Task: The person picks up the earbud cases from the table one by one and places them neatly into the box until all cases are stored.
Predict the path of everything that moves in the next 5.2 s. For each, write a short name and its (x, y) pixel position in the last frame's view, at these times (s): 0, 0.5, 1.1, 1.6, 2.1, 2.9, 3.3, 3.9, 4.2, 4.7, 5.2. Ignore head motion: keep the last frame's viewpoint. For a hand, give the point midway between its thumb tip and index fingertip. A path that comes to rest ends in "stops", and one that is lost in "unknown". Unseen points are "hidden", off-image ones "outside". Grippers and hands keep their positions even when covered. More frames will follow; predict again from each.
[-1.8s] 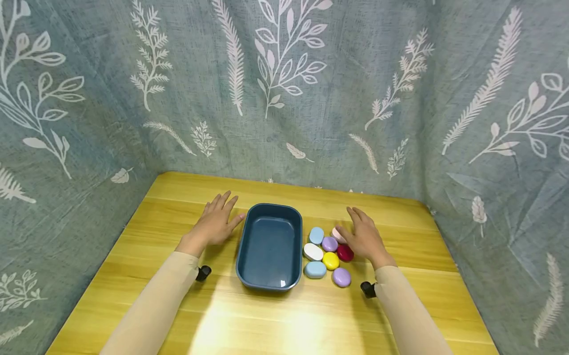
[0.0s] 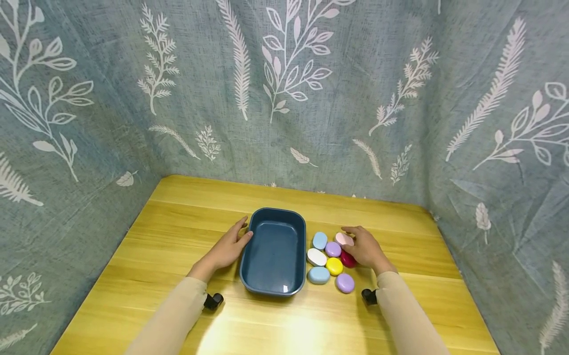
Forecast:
pale pink earbud case: (344, 239) (344, 239) (347, 238) (343, 235) (341, 236) (333, 239) (326, 241) (318, 243) (313, 245) (306, 247) (301, 249)
right hand: (346, 234) (345, 235) (346, 233) (345, 230) (342, 231) (334, 235) (328, 237) (320, 240) (315, 241) (309, 243) (304, 245)

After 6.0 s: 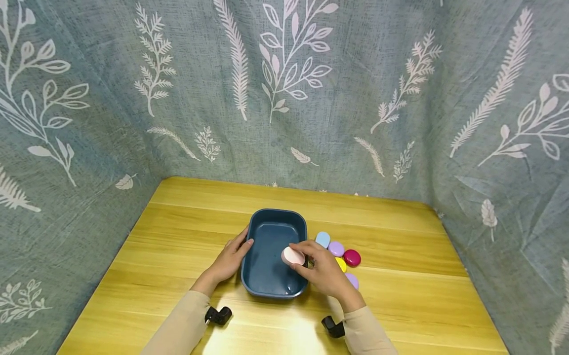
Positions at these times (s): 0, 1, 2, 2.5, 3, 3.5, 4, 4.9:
pale pink earbud case: (293, 256) (289, 267) (286, 275) (286, 277) (285, 279) stops
right hand: (296, 252) (291, 264) (289, 272) (288, 275) (289, 276) (289, 278) (289, 276) (288, 270)

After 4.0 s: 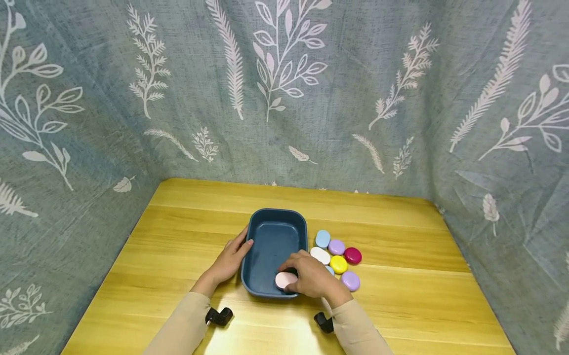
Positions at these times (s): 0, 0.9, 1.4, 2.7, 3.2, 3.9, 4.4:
right hand: (289, 276) (287, 270) (293, 261) (313, 249) (317, 248) stops

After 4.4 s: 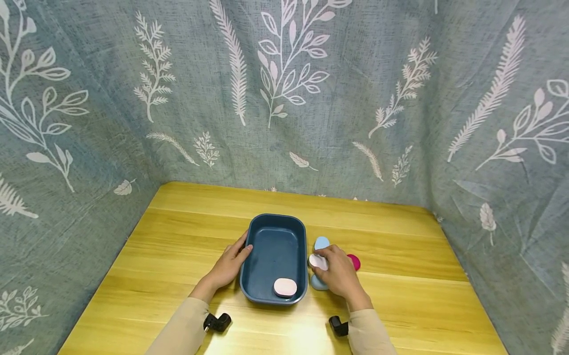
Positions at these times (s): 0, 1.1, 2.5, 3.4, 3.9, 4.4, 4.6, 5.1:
white earbud case: (318, 261) (318, 262) (320, 257) (321, 253) (317, 249) (311, 250) (308, 250) (303, 252)
right hand: (319, 257) (318, 255) (319, 252) (321, 247) (318, 245) (312, 245) (309, 245) (304, 246)

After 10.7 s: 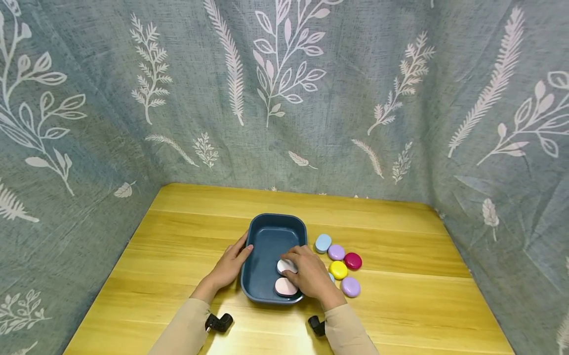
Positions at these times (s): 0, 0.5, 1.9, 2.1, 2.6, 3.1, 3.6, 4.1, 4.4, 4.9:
right hand: (288, 261) (289, 258) (300, 251) (303, 251) (311, 251) (318, 253) (321, 262) (321, 271) stops

